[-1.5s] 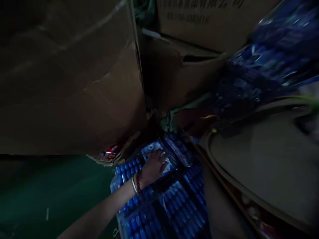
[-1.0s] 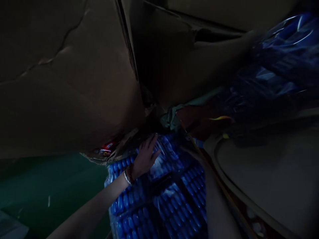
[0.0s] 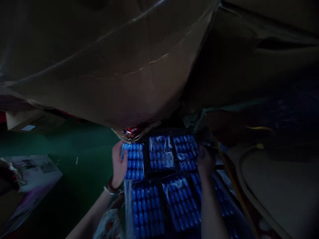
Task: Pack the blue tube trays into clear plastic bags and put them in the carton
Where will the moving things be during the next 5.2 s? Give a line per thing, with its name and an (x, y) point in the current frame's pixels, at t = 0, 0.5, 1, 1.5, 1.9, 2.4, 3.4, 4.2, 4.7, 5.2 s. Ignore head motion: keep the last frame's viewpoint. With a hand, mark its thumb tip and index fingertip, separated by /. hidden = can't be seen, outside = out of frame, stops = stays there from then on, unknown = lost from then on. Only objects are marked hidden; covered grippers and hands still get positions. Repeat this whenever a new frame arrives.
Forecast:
bagged pack of blue tubes: (186, 153) (185, 152) (187, 149) (188, 148) (187, 150) (182, 152) stops
large clear plastic liner bag: (177, 193) (177, 193) (177, 193) (170, 187) (165, 191) (162, 191) (158, 190) (163, 206) (169, 206) (170, 199)
left hand: (126, 150)/(124, 141) (123, 162)/(127, 157) (127, 167)/(132, 160) (128, 171)/(132, 162) (121, 163)/(121, 163) unknown
right hand: (201, 149)/(199, 145) (196, 142)/(196, 141) (189, 140)/(198, 139) (186, 138)/(198, 136) (184, 140)/(195, 136) (183, 142)/(190, 139) (119, 160)/(123, 150) (131, 155)/(128, 151) (149, 142)/(153, 138) (169, 134)/(167, 128)

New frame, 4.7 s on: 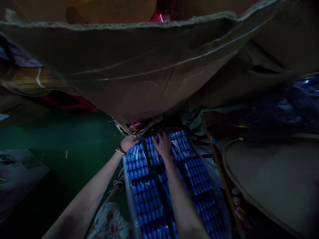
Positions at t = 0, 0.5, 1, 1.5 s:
right hand: (153, 136)/(155, 132) (170, 129)/(167, 123) (191, 140)/(191, 136) (189, 181)/(191, 172)

